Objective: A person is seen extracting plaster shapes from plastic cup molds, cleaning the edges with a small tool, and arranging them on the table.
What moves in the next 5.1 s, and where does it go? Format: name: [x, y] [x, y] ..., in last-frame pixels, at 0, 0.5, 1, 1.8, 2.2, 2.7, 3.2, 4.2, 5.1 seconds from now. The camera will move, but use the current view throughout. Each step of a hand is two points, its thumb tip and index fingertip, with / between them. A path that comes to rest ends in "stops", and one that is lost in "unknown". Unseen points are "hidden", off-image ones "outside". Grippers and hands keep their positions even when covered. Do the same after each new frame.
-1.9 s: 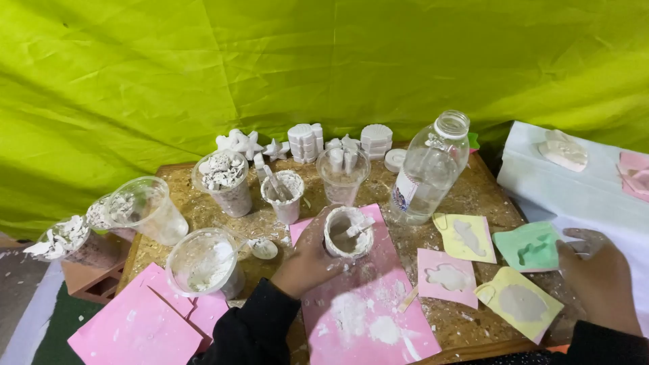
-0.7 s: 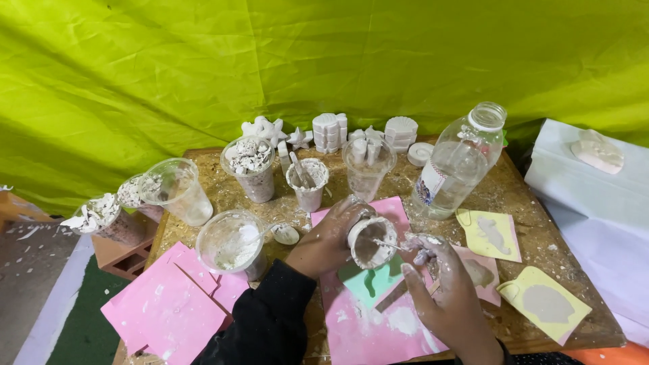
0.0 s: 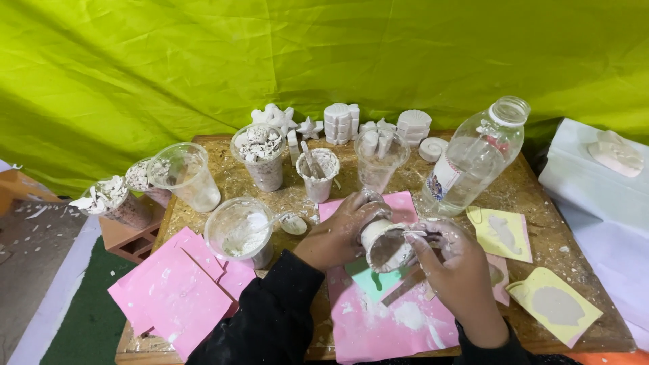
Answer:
plaster-coated plastic cup: [385, 244] [392, 231] [380, 229] [383, 230] [382, 233] [385, 235] [389, 242] stops
plaster-covered stirring tool: [417, 234] [423, 236] [416, 245] [430, 258] [422, 265] [434, 263] [434, 269] [431, 268] [423, 271]
left hand: [363, 248]/[387, 207] [366, 242]/[359, 212] [376, 209]/[362, 200] [358, 204]/[347, 189] [376, 214]/[366, 192] [379, 216]/[363, 189] [386, 222]/[371, 193] [375, 219]/[369, 195] [368, 216]/[367, 198]
right hand: [413, 240]/[419, 230] [420, 241]/[436, 220] [406, 259]/[416, 249] [428, 267]/[436, 266] [415, 276]/[419, 271] [429, 275]/[440, 273] [431, 287]/[435, 276] [442, 287]/[446, 277] [427, 282]/[432, 283]

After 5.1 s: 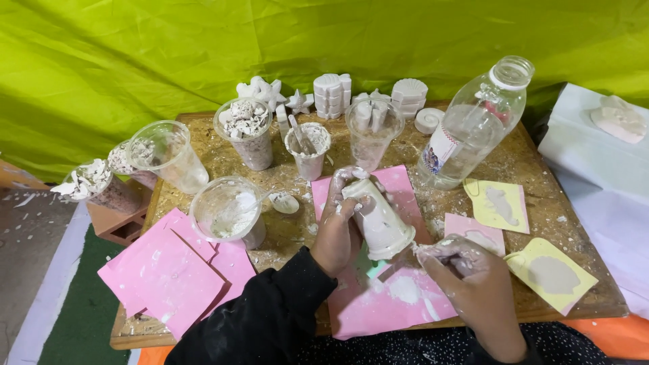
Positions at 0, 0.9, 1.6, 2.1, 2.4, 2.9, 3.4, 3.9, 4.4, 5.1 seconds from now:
plaster-covered stirring tool: [420, 248] [432, 244] [428, 256] [404, 261] [418, 253] [428, 236] [426, 239] [434, 240] [424, 246] [434, 241]
left hand: [363, 194]/[361, 175] [370, 201]/[368, 176] [367, 203]/[364, 180] [362, 217]/[366, 185] [364, 218]/[367, 188] [368, 211]/[367, 183] [360, 208]/[363, 182] stops
right hand: [425, 260]/[429, 261] [448, 260]/[453, 251] [436, 269]/[438, 260] [389, 263]/[389, 247] [409, 263]/[417, 270] [434, 256]/[436, 244] [431, 261]/[421, 247] [438, 254]/[443, 249] [426, 266]/[421, 247] [453, 255]/[456, 246]

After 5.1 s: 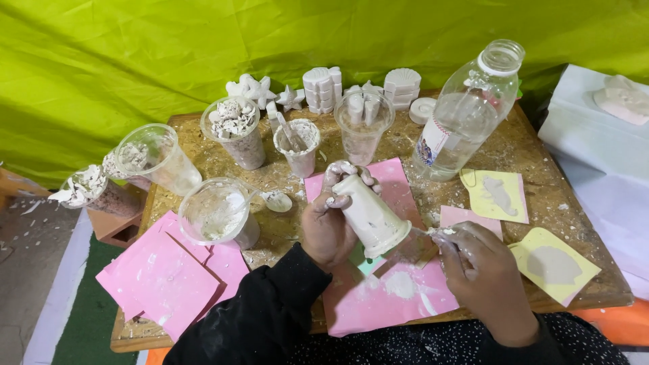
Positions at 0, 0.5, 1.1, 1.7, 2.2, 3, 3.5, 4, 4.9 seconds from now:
plaster-coated plastic cup: [372, 217] [373, 216] [369, 213] [359, 204] [345, 195] stops
plaster-covered stirring tool: [429, 233] [436, 233] [431, 236] [399, 232] [393, 226] [387, 223] [391, 221] [393, 217] [407, 219]
left hand: [348, 202]/[350, 175] [350, 202]/[352, 174] [346, 198]/[347, 168] [333, 187]/[333, 165] [314, 176]/[334, 161] [310, 174]/[327, 166] stops
right hand: [448, 247]/[451, 238] [461, 248]/[463, 239] [451, 249]/[450, 241] [418, 239]/[420, 226] [404, 233]/[401, 221] [405, 230]/[390, 222] [403, 224]/[392, 224] [408, 220]/[399, 212] [433, 217]/[438, 200]

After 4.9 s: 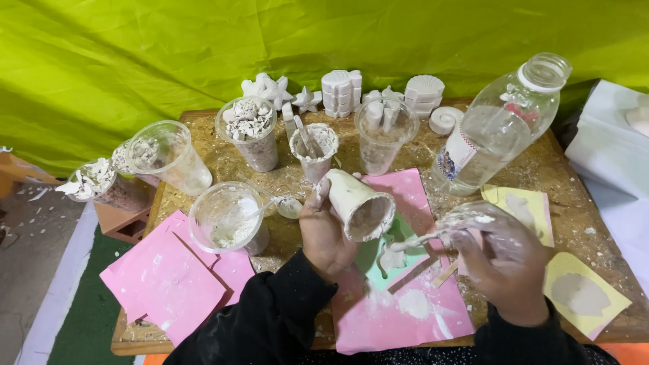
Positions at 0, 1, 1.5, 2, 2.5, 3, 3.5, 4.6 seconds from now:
plaster-coated plastic cup: [360, 206] [376, 216] [374, 222] [366, 224] [367, 218] [350, 208] stops
plaster-covered stirring tool: [428, 237] [405, 247] [394, 266] [380, 267] [390, 265] [428, 265] [447, 252] [409, 240]
left hand: [325, 182]/[342, 173] [347, 184]/[353, 173] [351, 191]/[356, 181] [329, 179]/[355, 187] [322, 180]/[351, 178] [300, 177]/[331, 171] [299, 177]/[327, 171] [303, 175]/[337, 174]
right hand: [456, 236]/[462, 219] [409, 260]/[411, 247] [396, 263]/[397, 268] [378, 268]/[379, 271] [398, 267]/[399, 263] [452, 275]/[450, 274] [463, 247]/[469, 240] [418, 236]/[413, 227]

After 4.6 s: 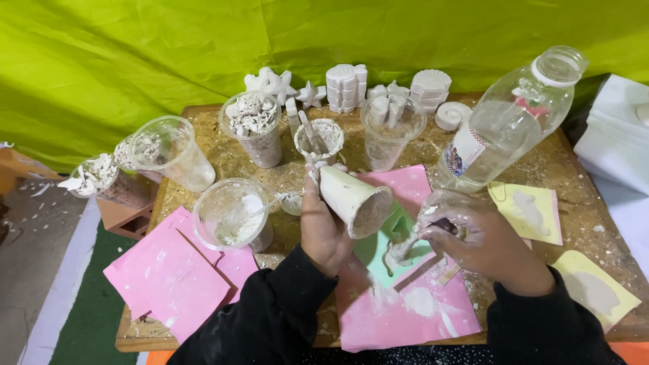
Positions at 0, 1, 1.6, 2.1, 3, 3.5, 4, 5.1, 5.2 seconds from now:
plaster-coated plastic cup: [356, 202] [354, 202] [355, 206] [357, 211] [360, 213] stops
plaster-covered stirring tool: [416, 236] [421, 226] [422, 228] [413, 223] [425, 221] [421, 225] [414, 219] [432, 218] [426, 222]
left hand: [308, 170]/[342, 169] [307, 169]/[338, 170] [314, 171]/[342, 174] [322, 178]/[360, 180] [327, 179]/[361, 183] [328, 174]/[366, 183] stops
right hand: [425, 232]/[420, 223] [442, 220]/[437, 207] [447, 228]/[446, 213] [426, 226]/[418, 210] [446, 218]/[440, 203] [438, 225]/[443, 210] [424, 224]/[415, 211] [449, 216]/[446, 205] [440, 217]/[431, 209]

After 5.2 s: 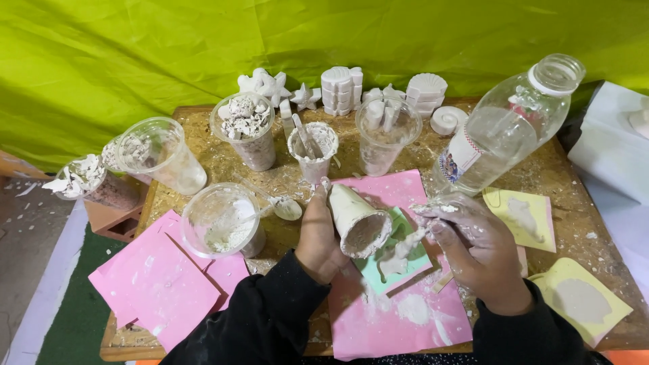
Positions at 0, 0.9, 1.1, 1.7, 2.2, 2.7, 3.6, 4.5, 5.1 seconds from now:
plaster-coated plastic cup: [360, 221] [361, 215] [358, 211] [361, 210] [349, 200] [353, 199] [363, 205] stops
plaster-covered stirring tool: [422, 230] [421, 225] [415, 231] [445, 222] [389, 220] [395, 211] [394, 219] [402, 218] [392, 229]
left hand: [327, 182]/[359, 187] [325, 179]/[348, 183] [322, 179]/[344, 183] [327, 185]/[344, 182] [308, 181]/[339, 173] [310, 184]/[334, 167] [328, 183]/[344, 176] [337, 180]/[309, 168] [327, 179]/[343, 180]
right hand: [436, 225]/[427, 217] [435, 207]/[436, 183] [423, 228]/[430, 200] [480, 225]/[488, 202] [407, 237]/[414, 234] [404, 221]/[402, 207] [409, 220]/[412, 240] [405, 233]/[403, 243] [399, 235]/[390, 238]

